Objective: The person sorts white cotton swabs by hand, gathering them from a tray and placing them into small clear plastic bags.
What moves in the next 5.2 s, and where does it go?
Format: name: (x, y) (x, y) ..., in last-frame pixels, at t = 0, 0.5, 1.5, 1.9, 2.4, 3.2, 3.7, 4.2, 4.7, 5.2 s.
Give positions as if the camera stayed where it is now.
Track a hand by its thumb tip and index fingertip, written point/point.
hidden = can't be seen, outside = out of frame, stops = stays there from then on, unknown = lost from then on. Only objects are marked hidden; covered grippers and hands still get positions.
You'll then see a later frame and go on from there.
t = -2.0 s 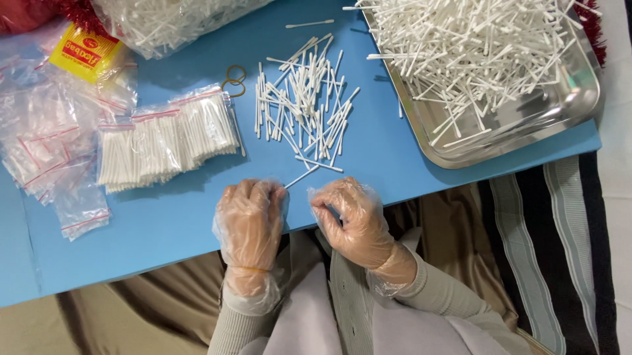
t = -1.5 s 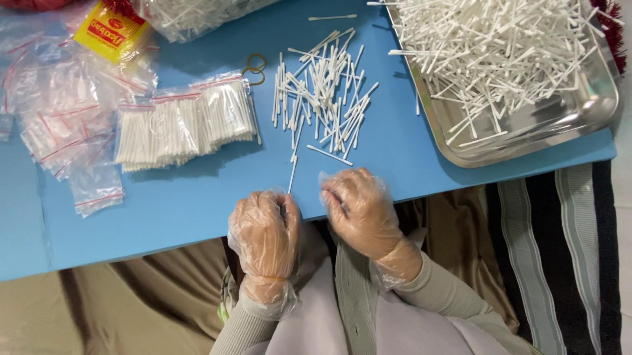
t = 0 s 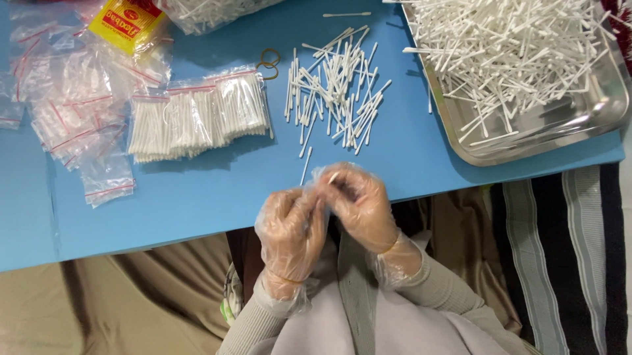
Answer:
white cotton swab: (306, 167) (308, 166) (318, 170) (323, 172) stops
white cotton swab: (329, 182) (333, 171) (322, 165) (336, 178) stops
white cotton swab: hidden hidden hidden hidden hidden (379, 139) (354, 160) (346, 161) (331, 174) (331, 174)
left hand: (320, 196)/(320, 196) (297, 173)/(293, 185) (316, 183)/(311, 175) (320, 172)/(312, 163) (356, 134)/(339, 139) (360, 158)/(357, 168) (335, 158)/(340, 164) (317, 168)/(309, 167) (305, 150)/(300, 150) (346, 131)/(339, 133)
right hand: (317, 182)/(319, 187) (329, 166)/(326, 160) (320, 167)/(322, 171) (347, 158)/(347, 155) (366, 128)/(367, 120) (370, 145)/(367, 130) (359, 159)/(360, 153) (350, 170)/(346, 167) (351, 147)/(350, 147) (359, 127)/(358, 125)

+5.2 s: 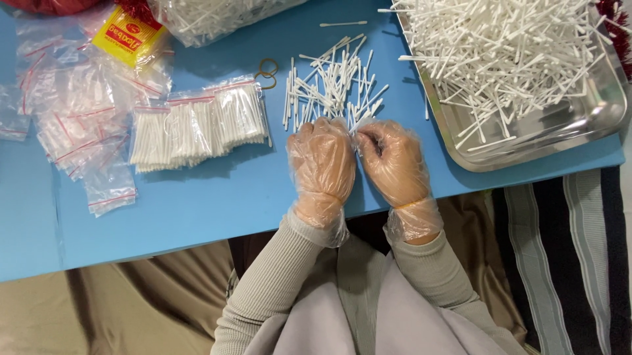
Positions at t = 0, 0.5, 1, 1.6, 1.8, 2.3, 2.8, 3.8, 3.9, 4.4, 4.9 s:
white cotton swab: hidden hidden (356, 172) (333, 177) (335, 183) (335, 183) (335, 183) (335, 183) (335, 183) (335, 183) hidden
white cotton swab: hidden hidden hidden (346, 154) (346, 154) (346, 156) (341, 171) (332, 179) (331, 179) hidden hidden
white cotton swab: hidden hidden hidden hidden hidden hidden (324, 142) (332, 140) (334, 139) (320, 156) (305, 175)
left hand: (343, 137)/(336, 139) (353, 146)/(347, 152) (344, 165)/(347, 159) (337, 192)/(311, 167) (353, 209)/(321, 162) (342, 198)/(315, 163) (331, 192)/(313, 167) (314, 132)/(322, 130) (314, 130)/(319, 130) (298, 149)/(307, 149) (307, 188)/(304, 190)
right hand: (356, 133)/(355, 131) (376, 132)/(375, 129) (354, 169)/(356, 168) (335, 179)/(338, 180) (346, 169)/(346, 171) (354, 163)/(361, 164) (351, 175)/(355, 179) (337, 187)/(349, 188) (335, 186)/(345, 186) (350, 170)/(351, 169) (333, 196)/(346, 187)

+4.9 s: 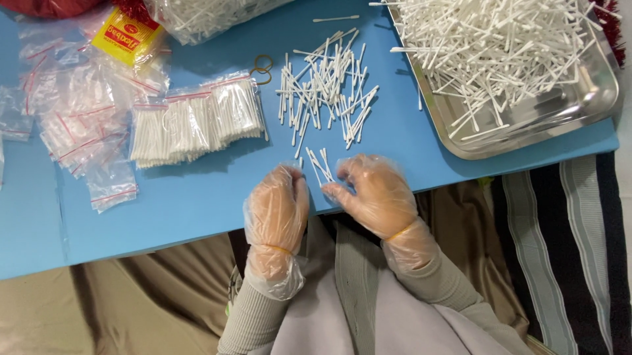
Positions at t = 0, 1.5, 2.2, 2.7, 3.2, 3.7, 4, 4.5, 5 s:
white cotton swab: hidden (312, 133) (333, 156) hidden hidden hidden hidden hidden hidden
white cotton swab: hidden hidden hidden hidden hidden hidden (360, 115) (342, 136) (326, 153)
left hand: (303, 179)/(300, 181) (307, 146)/(298, 160) (306, 162)/(302, 164) (355, 133)/(341, 133) (355, 126)/(350, 130) (351, 132)/(348, 138) (362, 126)/(360, 135) (339, 128)/(340, 140) (325, 153)/(326, 164)
right hand: (327, 186)/(341, 177) (314, 139)/(314, 137) (333, 160)/(333, 161) (379, 125)/(379, 124) (360, 118)/(366, 112) (357, 116)/(361, 117) (363, 119)/(365, 107) (338, 149)/(339, 148) (326, 165)/(326, 158)

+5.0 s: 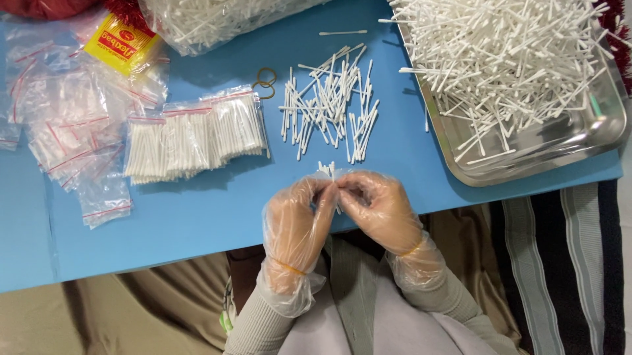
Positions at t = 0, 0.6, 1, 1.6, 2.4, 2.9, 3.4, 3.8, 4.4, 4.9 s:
white cotton swab: hidden hidden hidden hidden (358, 149) (334, 180) (347, 176) (357, 178) (340, 184) (341, 186)
left hand: (333, 183)/(334, 193) (338, 168)/(338, 173) (358, 134)/(356, 136) (344, 143)/(345, 145) (315, 183)/(308, 179) (323, 189)/(313, 186) (344, 187)/(326, 171) (343, 186)/(330, 175) (318, 198)/(316, 201) (322, 192)/(315, 197)
right hand: (332, 190)/(333, 183) (373, 148)/(371, 145) (370, 139)/(363, 122) (369, 135)/(366, 126) (356, 160)/(356, 158) (336, 192)/(337, 187) (350, 183)/(355, 184) (359, 181)/(360, 186) (346, 188)/(342, 182) (364, 163)/(367, 162)

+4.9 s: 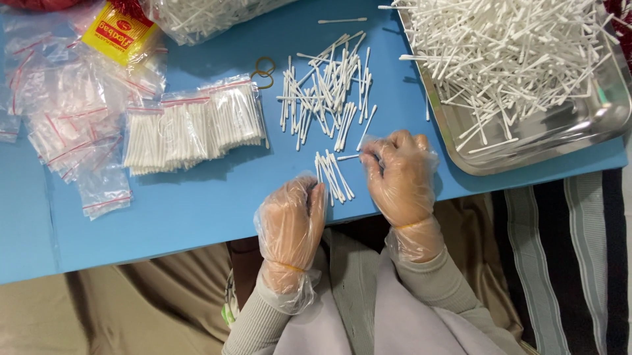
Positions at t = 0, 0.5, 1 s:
white cotton swab: (357, 156) (361, 153) (341, 174)
left hand: (322, 183)/(315, 189) (320, 184)/(311, 186) (338, 196)/(312, 182)
right hand: (364, 155)/(368, 154) (369, 153)/(371, 160) (345, 183)/(352, 186)

